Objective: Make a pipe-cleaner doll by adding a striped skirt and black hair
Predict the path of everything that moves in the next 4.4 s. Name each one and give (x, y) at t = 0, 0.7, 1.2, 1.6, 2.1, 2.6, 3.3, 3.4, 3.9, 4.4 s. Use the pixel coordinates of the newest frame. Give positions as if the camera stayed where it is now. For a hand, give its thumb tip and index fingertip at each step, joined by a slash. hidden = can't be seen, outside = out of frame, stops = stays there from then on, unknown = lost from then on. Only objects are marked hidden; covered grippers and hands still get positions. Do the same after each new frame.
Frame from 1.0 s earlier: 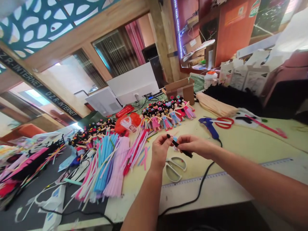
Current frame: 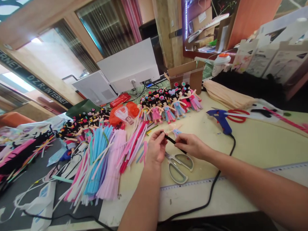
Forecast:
long black pipe cleaner: (174, 142) (174, 143) (173, 139) (176, 142) (174, 140) (174, 136) stops
left hand: (166, 133)/(163, 131) (166, 131)/(164, 136) (174, 135)/(170, 137) (176, 137)/(173, 141) (176, 138)/(174, 140) (177, 137)/(176, 138) (178, 137)/(177, 142) (177, 138)/(177, 143) (172, 135)/(172, 137) (174, 136)/(174, 137)
right hand: (175, 146)/(178, 147) (175, 148)/(179, 148) (176, 141)/(177, 143) (180, 143)/(174, 144) (177, 145)/(175, 148) (176, 143)/(178, 144) (176, 143)/(178, 146) (176, 143)/(179, 147) (174, 139)/(180, 144) (174, 139)/(179, 145)

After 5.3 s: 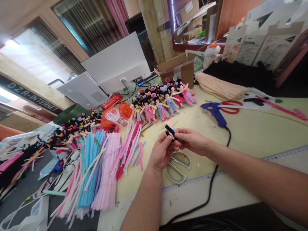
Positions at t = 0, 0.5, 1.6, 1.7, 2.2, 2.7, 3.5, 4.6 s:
long black pipe cleaner: (170, 132) (177, 134) (178, 133) (177, 134) (177, 133) (179, 133) (175, 132) (173, 135)
left hand: (173, 136)/(173, 139) (176, 138)/(175, 142) (181, 144)/(177, 140) (179, 141)/(175, 139) (177, 139)/(176, 140) (181, 140)/(180, 143) (177, 139)/(176, 140) (179, 138)/(175, 141)
right hand: (172, 134)/(175, 139) (173, 135)/(176, 134) (175, 129)/(179, 130) (175, 129)/(179, 131) (177, 129)/(179, 131) (176, 133)/(180, 132) (174, 136)/(177, 136) (174, 136)/(173, 136)

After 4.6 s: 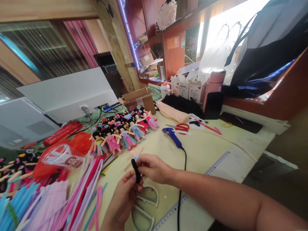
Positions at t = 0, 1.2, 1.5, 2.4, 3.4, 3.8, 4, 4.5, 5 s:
long black pipe cleaner: (136, 171) (133, 168) (136, 167) (138, 164) (139, 164) (140, 164) (140, 164) (135, 168) (132, 169)
left hand: (140, 175)/(139, 177) (136, 173)/(136, 176) (136, 172)/(136, 178) (140, 176)/(143, 174) (138, 176)/(142, 175) (139, 177)/(142, 178) (138, 176)/(141, 179) (132, 173)/(135, 174) (125, 173)/(128, 178)
right hand: (138, 171)/(136, 172) (135, 170)/(136, 165) (135, 178)/(137, 176) (134, 175)/(139, 173) (134, 172)/(138, 167) (134, 171)/(139, 170) (134, 170)/(140, 167) (138, 165)/(142, 163) (138, 168)/(142, 168)

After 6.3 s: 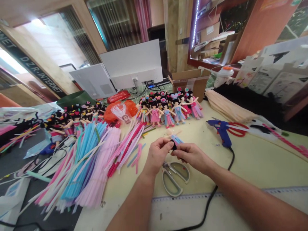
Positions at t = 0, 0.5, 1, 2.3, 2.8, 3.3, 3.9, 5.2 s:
long black pipe cleaner: (174, 146) (173, 145) (173, 143) (169, 139) (151, 131) (148, 134) (154, 135) (167, 140)
white-handled scissors: (173, 175) (173, 175) (173, 175) (173, 175) (171, 170) (177, 153) (176, 159) (181, 152)
left hand: (173, 142)/(171, 146) (171, 142)/(170, 144) (170, 142)/(169, 143) (170, 141)/(169, 144) (153, 131)/(151, 133) (151, 134)/(148, 136) (156, 137)/(159, 141) (166, 144)/(170, 151)
right hand: (173, 153)/(175, 159) (173, 151)/(171, 152) (177, 147)/(178, 153) (173, 149)/(174, 157) (177, 176)/(170, 163) (173, 164)/(166, 150) (182, 165)/(164, 156) (185, 148)/(169, 149)

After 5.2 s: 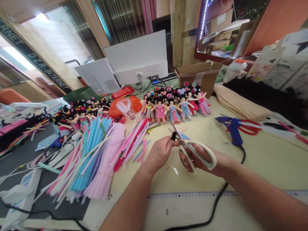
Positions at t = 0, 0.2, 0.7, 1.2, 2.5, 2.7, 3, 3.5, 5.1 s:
long black pipe cleaner: (174, 136) (174, 136) (174, 136) (173, 137) (177, 144) (179, 144) (178, 143) (183, 148) hidden
white-handled scissors: (189, 149) (189, 148) (190, 149) (189, 151) (186, 168) stops
left hand: (173, 141)/(177, 147) (173, 140)/(177, 146) (172, 139)/(174, 143) (175, 139)/(173, 146) (177, 141)/(172, 140) (184, 146)/(182, 143) (185, 145)/(183, 142) (188, 155)/(182, 153) unknown
right hand: (194, 146)/(176, 146) (195, 144)/(176, 146) (185, 147)/(175, 146) (183, 154)/(175, 148) (181, 153)/(184, 151) (180, 151)/(180, 150) (181, 149)/(183, 148) (186, 149)/(185, 150) (281, 122)/(272, 123)

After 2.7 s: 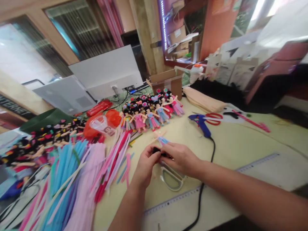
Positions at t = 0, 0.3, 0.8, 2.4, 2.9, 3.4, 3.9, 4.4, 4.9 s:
long black pipe cleaner: (159, 152) (158, 151) (163, 155) hidden (159, 155) (166, 166) (166, 168) (164, 158) (162, 149)
short black pipe cleaner: (231, 115) (231, 115) (231, 115) (231, 115) (244, 95) (170, 158) (167, 161) (168, 157) (165, 147)
left hand: (163, 153)/(162, 150) (163, 152)/(162, 149) (168, 160)/(163, 160) unknown
right hand: (161, 158)/(161, 157) (162, 155)/(163, 155) (166, 155)/(165, 156) (235, 110)/(230, 113) (239, 93)/(242, 92) (169, 166)/(164, 157) (165, 168)/(168, 162) (168, 169)/(165, 156) (165, 151)/(162, 147)

